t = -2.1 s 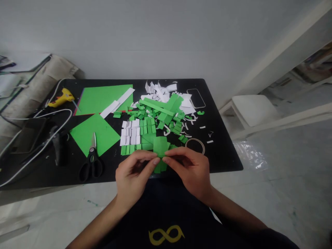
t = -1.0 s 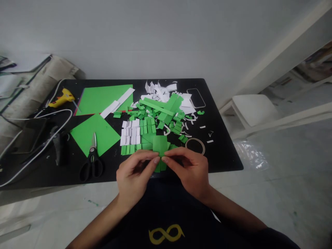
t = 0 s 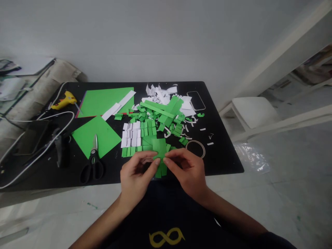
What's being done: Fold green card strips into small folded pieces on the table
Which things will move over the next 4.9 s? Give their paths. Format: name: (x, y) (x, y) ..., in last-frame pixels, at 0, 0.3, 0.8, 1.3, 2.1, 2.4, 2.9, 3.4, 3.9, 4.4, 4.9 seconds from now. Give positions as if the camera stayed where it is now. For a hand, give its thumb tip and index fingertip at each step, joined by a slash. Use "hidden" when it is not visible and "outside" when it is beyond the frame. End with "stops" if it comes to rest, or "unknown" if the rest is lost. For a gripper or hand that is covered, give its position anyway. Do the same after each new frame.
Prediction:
folded green card strip: (160, 158) (160, 158) (161, 158) (162, 155) (164, 152) (163, 153) (164, 151) stops
left hand: (158, 160)/(156, 155) (155, 159)/(155, 155) (156, 158)/(157, 155) (159, 162)/(159, 152) (157, 160)/(154, 155) (155, 159)/(157, 157) (156, 161)/(155, 153) (148, 159)/(149, 151) (145, 157)/(146, 150) stops
right hand: (164, 160)/(165, 158) (165, 159)/(165, 158) (165, 156)/(165, 157) (169, 153)/(165, 152) (170, 151)/(166, 149) (168, 153)/(168, 145) (168, 154)/(178, 129) (176, 145)/(177, 141) (175, 145)/(177, 141) (171, 151)/(174, 140) (174, 148)/(175, 140)

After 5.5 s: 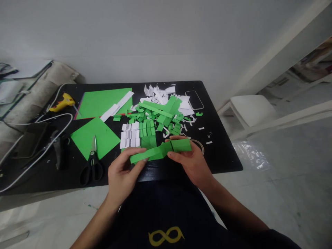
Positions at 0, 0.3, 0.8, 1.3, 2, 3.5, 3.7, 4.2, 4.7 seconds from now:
folded green card strip: (162, 150) (162, 150) (161, 152) (162, 151) (161, 154) (159, 157) (159, 157) (158, 157) (159, 160)
left hand: (145, 156)/(145, 150) (147, 158)/(147, 151) (150, 159)/(156, 153) (152, 159)/(158, 152) (156, 156)/(159, 154) (153, 155)/(155, 158) (154, 155)/(156, 157) (153, 154)/(155, 158) (154, 157)/(156, 161)
right hand: (167, 154)/(170, 139) (167, 150)/(168, 141) (161, 157)/(164, 151) (161, 155)/(163, 153) (162, 155)/(159, 151) (159, 156)/(158, 159) (159, 156)/(158, 158) (159, 156)/(167, 164) (161, 158)/(170, 166)

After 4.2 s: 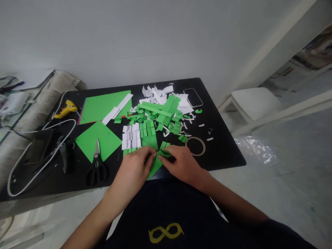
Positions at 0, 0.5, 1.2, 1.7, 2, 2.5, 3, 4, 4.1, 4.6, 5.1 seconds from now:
folded green card strip: (159, 156) (159, 159) (162, 150) (159, 151) (158, 150) (158, 150) (160, 151) (165, 153) (163, 152) (163, 149) (163, 149)
left hand: (153, 153)/(156, 157) (154, 156)/(157, 160) (163, 163)/(152, 145) (155, 150)/(155, 146) (156, 148)/(156, 146) (156, 149)/(155, 145) (158, 152)/(157, 143) (159, 152)/(163, 147) (158, 151)/(161, 147) (149, 150)/(155, 140) (148, 150)/(157, 139)
right hand: (159, 155)/(167, 163) (161, 157)/(171, 164) (164, 148)/(164, 147) (160, 152)/(160, 149) (159, 151)/(159, 148) (159, 151)/(159, 148) (158, 149)/(160, 147) (159, 148)/(162, 147) (158, 148)/(161, 147) (164, 148)/(162, 145) (164, 149)/(163, 146)

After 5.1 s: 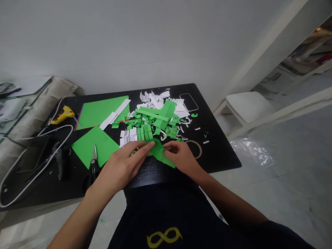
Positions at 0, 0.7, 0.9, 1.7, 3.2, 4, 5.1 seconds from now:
left hand: (146, 154)/(154, 143) (147, 155)/(151, 155) (147, 156)/(151, 158) (153, 154)/(156, 155) (150, 156)/(158, 156) (148, 158)/(160, 156) (157, 153)/(157, 159)
right hand: (161, 153)/(160, 150) (162, 153)/(160, 151) (161, 152)/(160, 150) (158, 153)/(159, 148) (157, 158)/(157, 146) (157, 156)/(156, 145) (158, 153)/(163, 142)

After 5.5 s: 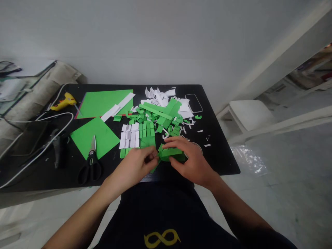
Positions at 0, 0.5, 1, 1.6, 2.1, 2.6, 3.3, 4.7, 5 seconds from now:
left hand: (156, 159)/(154, 164) (160, 153)/(160, 157) (159, 154)/(153, 162) (160, 155)/(160, 161) (160, 156)/(163, 159) (160, 157)/(162, 160) (162, 156)/(163, 155) (162, 154)/(163, 154) (161, 154)/(162, 153)
right hand: (172, 156)/(162, 148) (169, 155)/(160, 150) (170, 153)/(159, 154) (167, 154)/(161, 157) (166, 154)/(162, 158) (165, 155)/(162, 156) (167, 155)/(160, 156) (168, 152)/(161, 151) (169, 151)/(161, 147)

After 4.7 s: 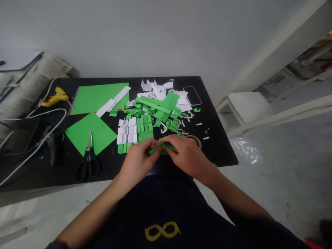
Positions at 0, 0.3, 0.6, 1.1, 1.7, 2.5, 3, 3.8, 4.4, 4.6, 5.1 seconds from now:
folded green card strip: (162, 147) (163, 147) (162, 149) (163, 148) (163, 149) (162, 148) (161, 149) (159, 140) (159, 144) stops
left hand: (160, 148)/(161, 148) (159, 148)/(161, 147) (159, 148)/(161, 147) (158, 147)/(162, 147) (158, 147)/(162, 147) (159, 148)/(161, 148) (159, 149)/(161, 149) (157, 140)/(153, 132) (154, 143)/(157, 136) (153, 141)/(154, 133) (153, 144)/(154, 138)
right hand: (166, 146)/(159, 145) (167, 145)/(158, 140) (166, 145)/(158, 147) (166, 144)/(159, 144) (167, 144)/(159, 144) (167, 145)/(158, 146) (170, 146)/(159, 149) (160, 145)/(162, 135) (163, 146)/(158, 139) (161, 145)/(159, 138) (162, 143)/(160, 138)

